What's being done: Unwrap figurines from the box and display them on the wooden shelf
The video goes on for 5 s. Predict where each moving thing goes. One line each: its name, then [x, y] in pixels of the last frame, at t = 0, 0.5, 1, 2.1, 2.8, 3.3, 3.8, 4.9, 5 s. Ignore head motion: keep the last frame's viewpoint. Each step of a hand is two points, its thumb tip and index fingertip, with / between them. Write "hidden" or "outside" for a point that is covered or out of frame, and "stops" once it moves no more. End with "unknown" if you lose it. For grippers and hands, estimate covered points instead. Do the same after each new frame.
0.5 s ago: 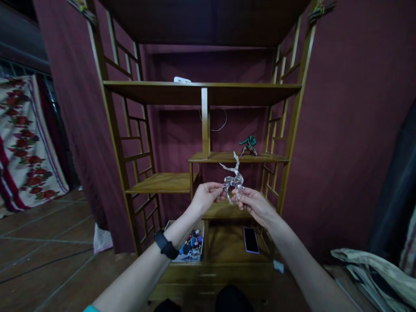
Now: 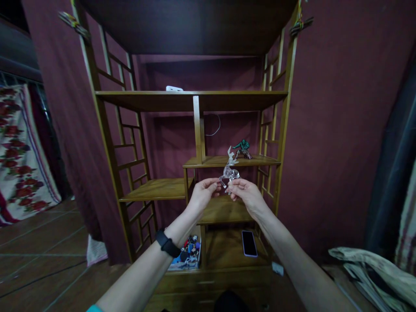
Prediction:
clear deer figurine: [229, 173] [222, 166] [222, 155] [221, 145] [219, 149] stops
left hand: [221, 184]/[221, 181] [225, 177]/[217, 173] [225, 162]/[216, 159] [224, 149]/[219, 145] [221, 154]/[217, 150] [219, 157]/[216, 151] stops
right hand: [231, 187]/[229, 185] [222, 179]/[220, 179] [221, 171]/[218, 164] [225, 152]/[227, 152] [226, 155]/[226, 154] [226, 155]/[226, 154] [227, 156]/[226, 156] [242, 154]/[239, 153] [243, 153]/[240, 153]

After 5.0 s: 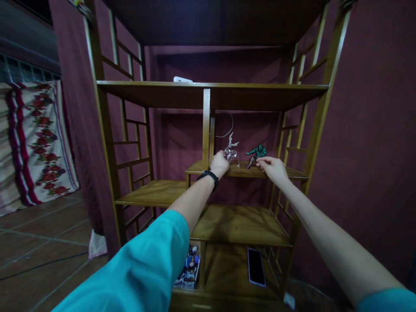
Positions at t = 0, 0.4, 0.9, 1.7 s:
right hand: [260, 162]/[256, 161] [261, 165]/[257, 164] [262, 165]/[257, 164] [252, 166]/[247, 166]

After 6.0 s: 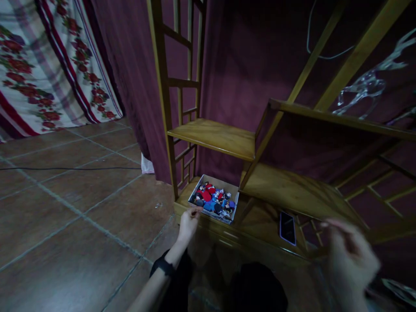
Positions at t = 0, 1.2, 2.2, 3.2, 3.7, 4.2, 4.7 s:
light blue round figurine base: hidden hidden hidden hidden hidden [218, 191] [203, 187]
left hand: [200, 212]/[203, 209] [214, 197]/[215, 194] [209, 191]/[208, 188] [202, 190]/[202, 187] [201, 187]/[201, 186] [212, 190]/[211, 188] [204, 187]/[204, 186]
right hand: [339, 228]/[333, 221] [225, 210]/[222, 206] [226, 193]/[226, 191] [228, 192]/[225, 191] [214, 205]/[211, 201] [221, 190]/[222, 190] [229, 190]/[228, 190]

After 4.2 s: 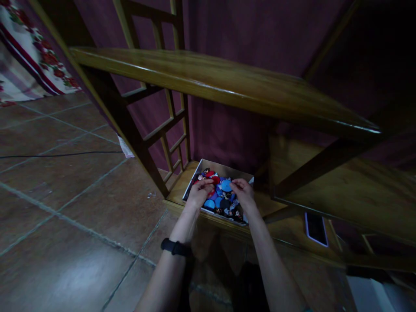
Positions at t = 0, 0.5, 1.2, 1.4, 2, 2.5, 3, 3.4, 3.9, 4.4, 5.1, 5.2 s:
light blue round figurine base: [226, 185] [202, 181] [193, 178] [193, 178] [199, 180] [208, 182] [216, 183] [216, 184] [217, 186] stops
small blue and white figurine: hidden hidden hidden hidden [221, 190] [222, 185] [224, 183] [224, 184] [225, 184] stops
left hand: [216, 185]/[214, 182] [204, 182]/[203, 180] [195, 180]/[193, 176] [194, 180]/[193, 176] [199, 182]/[199, 179] [211, 183]/[211, 181] [221, 186]/[220, 183] [222, 189]/[221, 185] [222, 187]/[220, 186] [220, 186]/[218, 188] [222, 189]/[219, 187] [222, 189]/[219, 187]
right hand: [230, 183]/[231, 183] [241, 182]/[238, 182] [237, 200]/[234, 199] [237, 196]/[233, 195] [220, 193]/[218, 188] [224, 185]/[223, 182] [224, 186]/[224, 183] [224, 187]/[224, 182] [225, 187]/[225, 181] [226, 188]/[224, 179] [227, 186]/[228, 178] [228, 186]/[228, 178]

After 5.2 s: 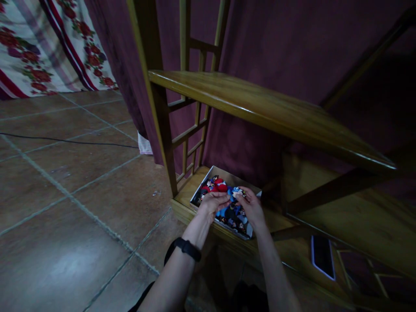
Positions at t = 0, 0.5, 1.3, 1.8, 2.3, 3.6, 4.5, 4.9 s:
light blue round figurine base: [230, 194] [231, 195] [232, 195] [233, 194] [233, 197] [231, 198] [232, 194] [234, 186]
left hand: [232, 197]/[229, 195] [232, 197]/[230, 196] [233, 200]/[230, 198] [236, 200]/[232, 199] [233, 198]/[229, 193] [228, 195]/[228, 192] [228, 193]/[227, 188] [230, 191]/[227, 183]

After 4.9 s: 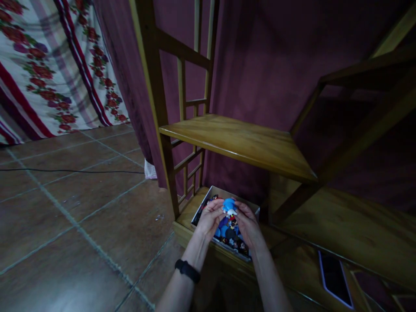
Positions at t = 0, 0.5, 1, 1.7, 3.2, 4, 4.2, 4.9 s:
light blue round figurine base: [229, 204] [228, 203] [228, 214] [227, 214] [226, 214] [227, 210] [227, 211] [228, 203]
left hand: [226, 209]/[223, 201] [225, 208]/[226, 202] [225, 211]/[225, 208] [224, 211]/[223, 209] [235, 222]/[232, 214] [231, 215]/[225, 207] [231, 215]/[224, 208] [230, 212]/[227, 205]
right hand: [238, 211]/[237, 204] [238, 210]/[236, 205] [234, 210]/[232, 209] [233, 211]/[232, 208] [232, 215]/[229, 211] [233, 211]/[231, 205] [233, 211]/[231, 205] [233, 212]/[234, 204]

